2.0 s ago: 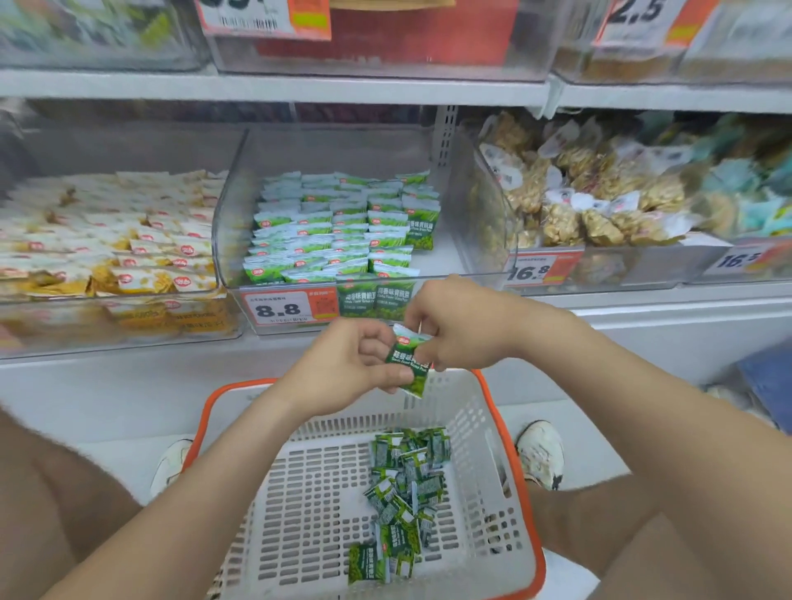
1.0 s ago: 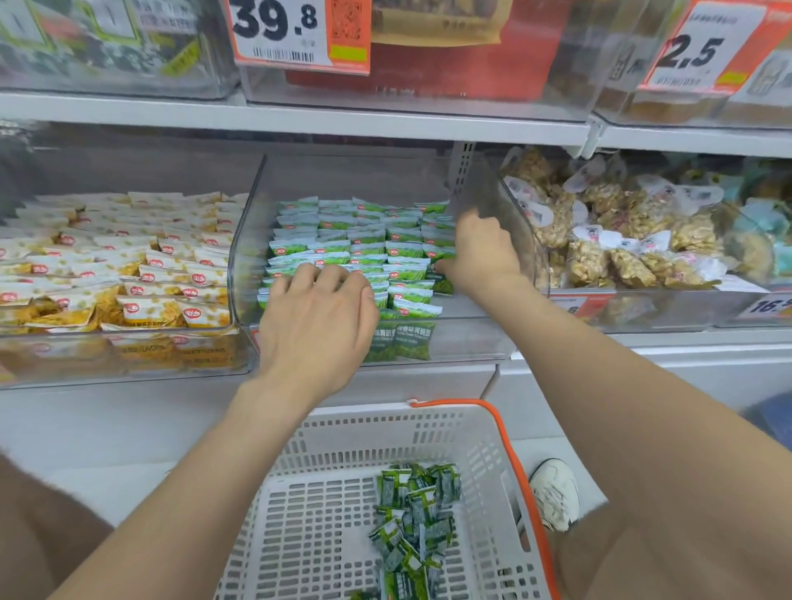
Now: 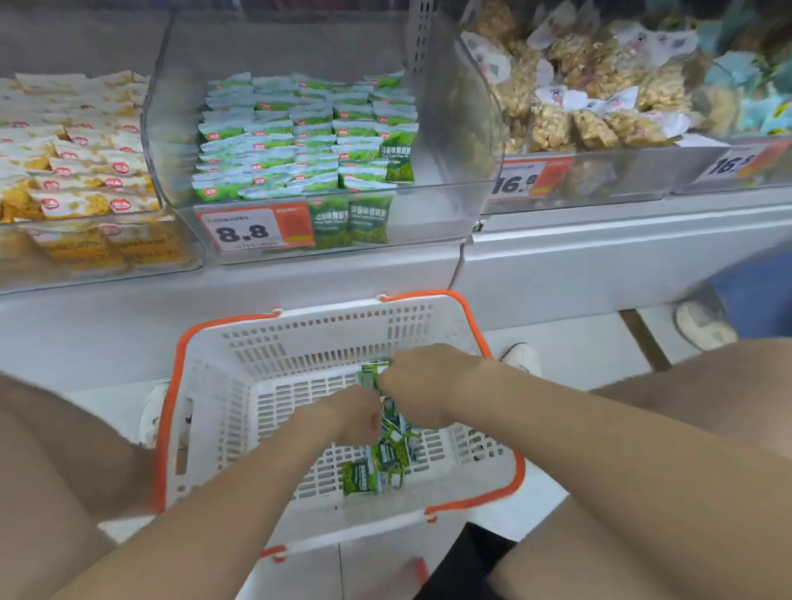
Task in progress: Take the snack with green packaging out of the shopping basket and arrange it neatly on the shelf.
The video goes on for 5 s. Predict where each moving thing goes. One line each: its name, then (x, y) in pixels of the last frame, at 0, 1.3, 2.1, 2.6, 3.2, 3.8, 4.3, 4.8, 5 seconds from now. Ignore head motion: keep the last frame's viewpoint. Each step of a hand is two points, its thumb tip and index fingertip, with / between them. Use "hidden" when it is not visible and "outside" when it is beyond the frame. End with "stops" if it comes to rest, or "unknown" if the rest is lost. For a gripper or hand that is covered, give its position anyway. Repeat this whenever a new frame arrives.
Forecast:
green snack packet: hidden hidden (370, 376) (381, 184) (378, 89) (398, 163) stops
left hand: (365, 430)/(364, 434) (339, 458)/(355, 429) (389, 381)/(379, 378) (365, 175)/(360, 181) (343, 102)/(342, 115) (340, 162)/(335, 160) (350, 152)/(347, 141) (364, 375)/(359, 374) (345, 433)/(340, 439)
right hand: (413, 392)/(408, 399) (411, 360)/(405, 369) (393, 352)/(391, 343) (372, 194)/(377, 179) (362, 71)/(371, 78) (415, 161)/(411, 140) (416, 159)/(411, 153) (411, 344)/(407, 345) (418, 395)/(410, 399)

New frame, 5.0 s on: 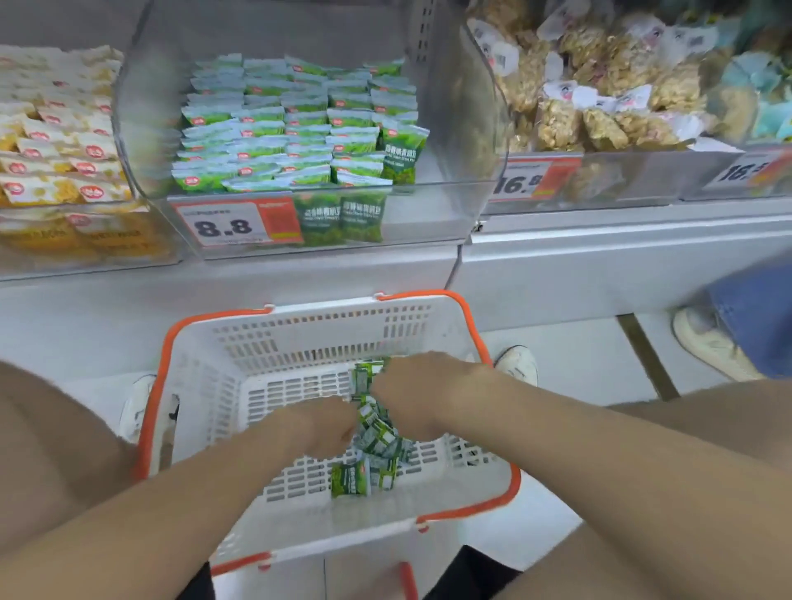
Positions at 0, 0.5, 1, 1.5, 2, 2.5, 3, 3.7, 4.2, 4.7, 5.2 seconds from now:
green snack packet: (350, 478) (356, 490) (385, 352) (383, 260) (413, 159) (393, 163) (394, 161) stops
green snack packet: hidden hidden hidden hidden hidden hidden hidden (365, 422) (361, 389) (360, 291) (381, 192)
left hand: (333, 436)/(327, 443) (335, 489)/(339, 470) (377, 359)/(383, 358) (377, 265)/(369, 257) (313, 243)/(318, 189) (303, 243)/(316, 188) (321, 256)/(319, 233) (357, 423)/(359, 418) (343, 396)/(346, 386) (335, 285)/(360, 294) (366, 227)/(352, 203)
right hand: (408, 403)/(400, 407) (400, 395)/(388, 403) (409, 330)/(415, 313) (387, 241)/(390, 234) (434, 148)/(428, 133) (402, 149)/(415, 135) (354, 201)/(384, 215) (409, 374)/(403, 379) (411, 358)/(400, 365) (357, 290)/(376, 287) (377, 192)/(384, 180)

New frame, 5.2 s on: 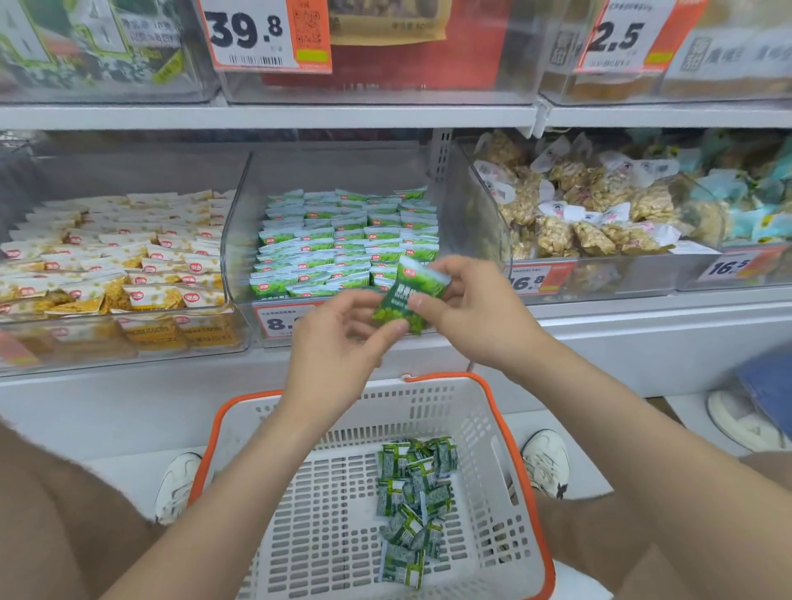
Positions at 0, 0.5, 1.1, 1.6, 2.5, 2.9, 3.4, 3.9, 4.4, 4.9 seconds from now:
green snack packet: (411, 294) (424, 266) (419, 268) (428, 278) (428, 278) (428, 278) (428, 278) (428, 278) hidden hidden
green snack packet: (401, 567) (401, 567) (401, 567) (401, 567) (397, 566) (406, 435) (396, 364) (437, 242) (418, 270) (421, 301)
left hand: (399, 322)/(389, 304) (351, 320)/(355, 290) (347, 313)/(349, 288) (398, 480)/(391, 495) (393, 558)/(392, 551) (400, 421)/(409, 425) (396, 385)/(393, 374) (362, 306)/(366, 294) (358, 321)/(362, 299) (333, 309)/(305, 310)
right hand: (408, 296)/(413, 285) (439, 268)/(433, 243) (444, 254)/(446, 258) (446, 461)/(441, 466) (444, 461)/(435, 470) (423, 455)/(400, 409) (398, 366)/(402, 367) (438, 244)/(440, 227) (438, 272)/(436, 261) (412, 273)/(415, 284)

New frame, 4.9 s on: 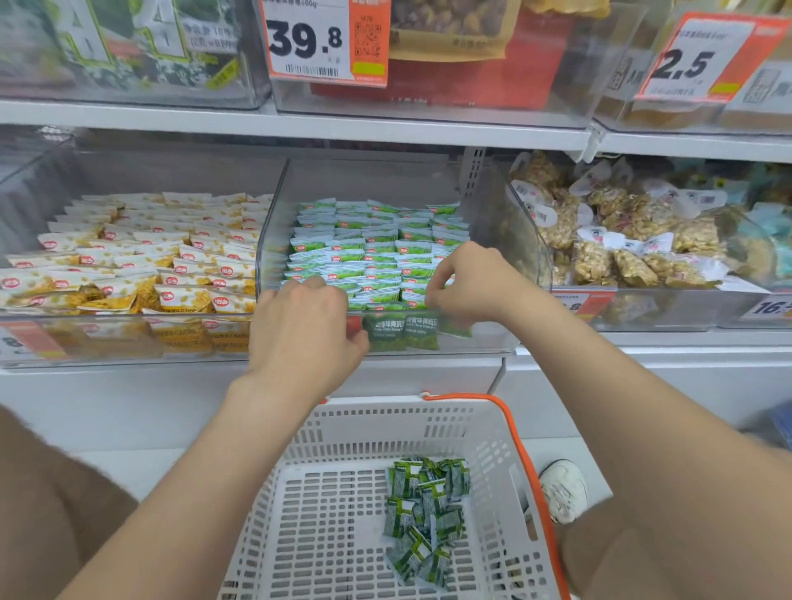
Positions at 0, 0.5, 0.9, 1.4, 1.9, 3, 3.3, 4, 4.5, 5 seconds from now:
green snack packet: hidden hidden hidden hidden hidden (432, 311) (454, 257) (450, 320) stops
left hand: (363, 324)/(334, 322) (378, 332)/(329, 315) (436, 373)/(412, 376) (399, 523)/(405, 496) (399, 490)/(395, 493) (430, 333)/(433, 337) (425, 283)/(406, 281) (429, 335)/(426, 318) (411, 330)/(405, 323) (432, 360)/(438, 356)
right hand: (445, 291)/(446, 303) (435, 293)/(430, 290) (453, 333)/(455, 344) (474, 496)/(467, 499) (468, 483)/(462, 483) (432, 296)/(441, 272) (452, 250)/(455, 232) (461, 297)/(471, 294) (462, 289)/(483, 293) (482, 453)/(489, 454)

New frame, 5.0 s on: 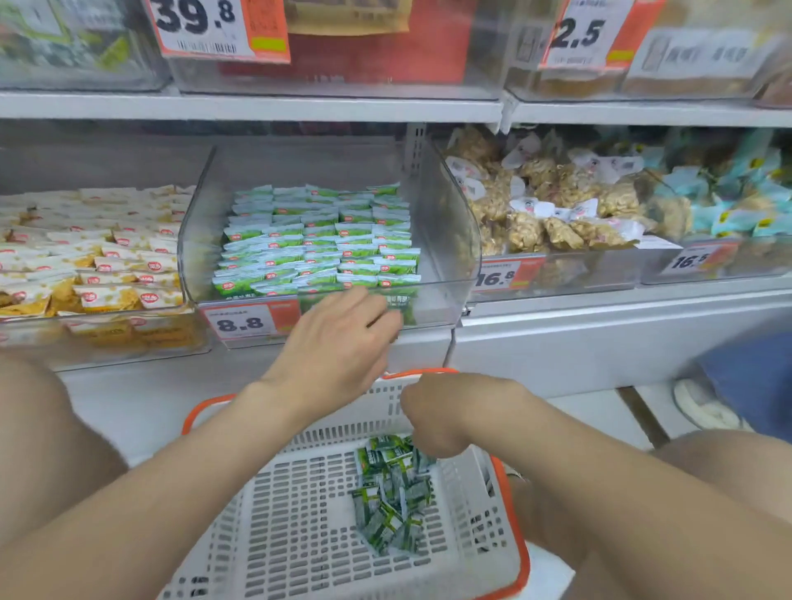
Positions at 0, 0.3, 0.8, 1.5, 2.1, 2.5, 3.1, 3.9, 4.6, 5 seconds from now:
green snack packet: hidden hidden hidden (394, 407) (402, 324) (415, 202) (411, 199) stops
left hand: (372, 340)/(377, 335) (370, 473)/(367, 478) (379, 529)/(402, 518) (390, 400)/(400, 402) (395, 347)/(381, 328) (363, 259)/(353, 253) (360, 263)/(348, 238) (355, 257)/(344, 257) (340, 406)/(341, 407) (342, 406)/(342, 407)
right hand: (427, 424)/(433, 424) (438, 459)/(433, 464) (423, 467)/(417, 469) (391, 418)/(400, 402) (387, 322)/(394, 316) (434, 210)/(431, 203) (413, 172)/(400, 163) (388, 247)/(366, 248) (414, 439)/(403, 427) (437, 461)/(418, 442)

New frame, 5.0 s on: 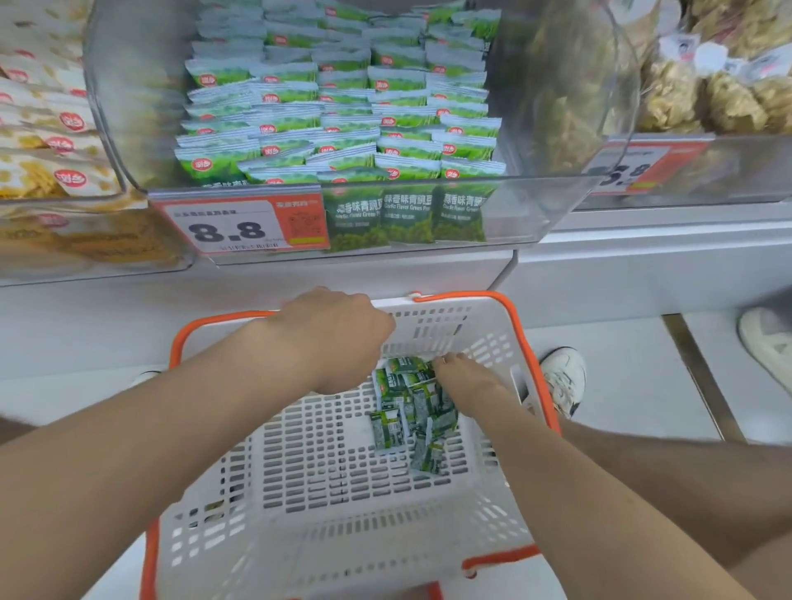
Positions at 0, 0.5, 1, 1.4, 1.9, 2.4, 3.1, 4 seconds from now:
green snack packet: hidden (425, 379) (382, 343) (326, 209) (388, 135) hidden hidden (488, 3)
left hand: (373, 340)/(372, 337) (360, 343)/(365, 341) (381, 408)/(358, 334) (326, 236)/(298, 250) (303, 82)/(332, 71) (422, 182)/(398, 133) (419, 213)/(414, 123) (390, 346)/(393, 333)
right hand: (467, 387)/(445, 365) (426, 381)/(433, 380) (375, 306)/(372, 314) (363, 136)/(362, 89) (378, 136)/(396, 61) (541, 32)/outside outside (432, 346)/(436, 347)

